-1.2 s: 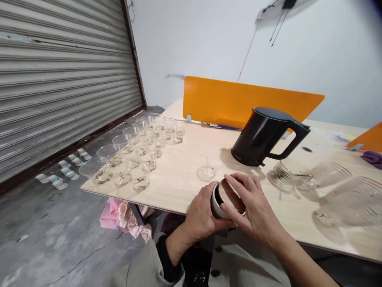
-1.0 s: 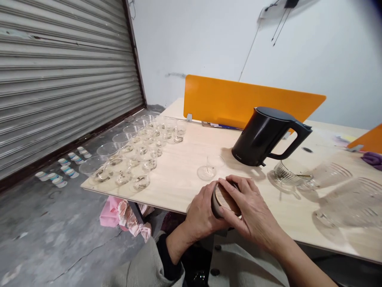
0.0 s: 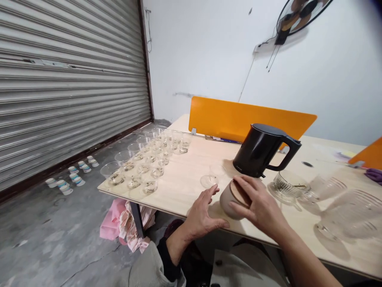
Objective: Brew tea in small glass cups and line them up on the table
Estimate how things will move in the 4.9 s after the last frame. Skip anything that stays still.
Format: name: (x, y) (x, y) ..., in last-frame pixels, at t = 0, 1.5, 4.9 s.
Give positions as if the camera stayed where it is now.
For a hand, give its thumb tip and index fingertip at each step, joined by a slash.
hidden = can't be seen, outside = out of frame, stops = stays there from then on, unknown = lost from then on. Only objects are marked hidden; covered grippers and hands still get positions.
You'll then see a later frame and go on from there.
beige ceramic tea canister: (234, 199) (215, 154) (215, 154)
round wooden lid: (240, 192) (217, 148) (217, 148)
left hand: (232, 228)/(219, 186) (222, 206)/(220, 191) (235, 203)/(229, 185)
right hand: (231, 199)/(232, 176) (223, 147)/(223, 139) unknown

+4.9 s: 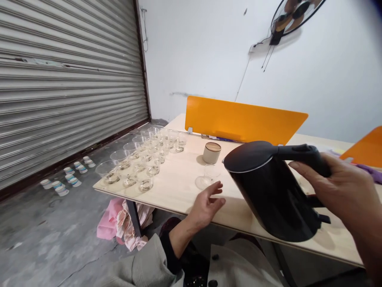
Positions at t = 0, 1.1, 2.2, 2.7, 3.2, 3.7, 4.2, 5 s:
black electric kettle: hidden (265, 185) (258, 180) (256, 178) (255, 174) (251, 170) (249, 169) (246, 167)
left hand: (226, 198)/(222, 181) (236, 211)/(236, 184) (232, 209)/(234, 183) (231, 207)/(233, 182) (229, 204)/(232, 180) (226, 202)/(230, 180) (224, 201)/(228, 180) (222, 202)/(226, 179)

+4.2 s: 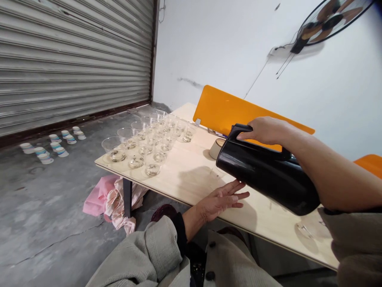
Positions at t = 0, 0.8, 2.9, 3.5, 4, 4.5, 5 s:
black electric kettle: (267, 173) (265, 171) (266, 173) (267, 186) (276, 199) (293, 224) outside
left hand: (240, 200)/(244, 180) (238, 200)/(243, 179) (242, 204)/(243, 185) (242, 206)/(242, 187) (242, 206)/(243, 190) (240, 205)/(241, 191) (239, 204)/(241, 194)
right hand: (234, 135)/(251, 138) (230, 136)/(246, 137) (269, 137)/(289, 143) (317, 174)/(319, 192) (332, 215)/(329, 230) (378, 267)/(376, 284) outside

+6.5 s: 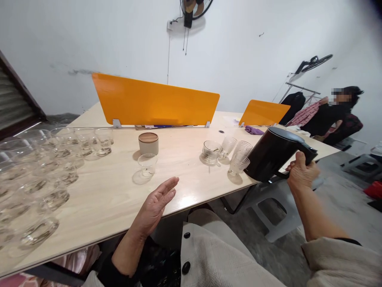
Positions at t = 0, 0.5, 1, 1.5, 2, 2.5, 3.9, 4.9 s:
left hand: (174, 190)/(177, 179) (174, 191)/(177, 179) (174, 192)/(178, 180) (180, 222)/(189, 201) (130, 194)/(131, 185) (147, 168)/(131, 150) (156, 172)/(146, 154) (139, 175)/(142, 166)

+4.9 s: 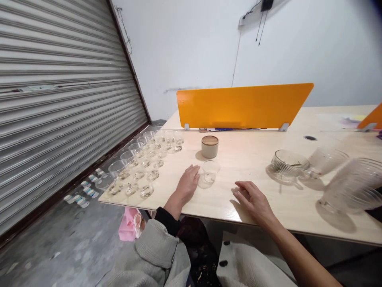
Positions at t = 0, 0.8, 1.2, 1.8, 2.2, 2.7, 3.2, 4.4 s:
left hand: (199, 175)/(202, 168) (198, 176)/(203, 172) (198, 178)/(200, 171) (201, 183)/(200, 173) unknown
right hand: (236, 191)/(235, 185) (237, 191)/(236, 186) (232, 195)/(233, 181) (228, 196)/(232, 182) (227, 196)/(231, 182) (228, 196)/(232, 182) (228, 196)/(231, 182) (231, 195)/(234, 180)

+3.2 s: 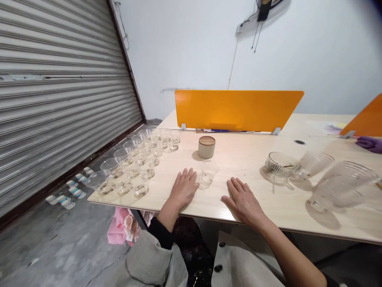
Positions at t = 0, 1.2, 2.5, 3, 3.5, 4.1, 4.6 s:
right hand: (223, 195)/(227, 182) (227, 195)/(230, 180) (244, 179)/(240, 172) (235, 164)/(228, 157) (244, 174)/(244, 177) (242, 168)/(240, 171) (215, 160)/(216, 162)

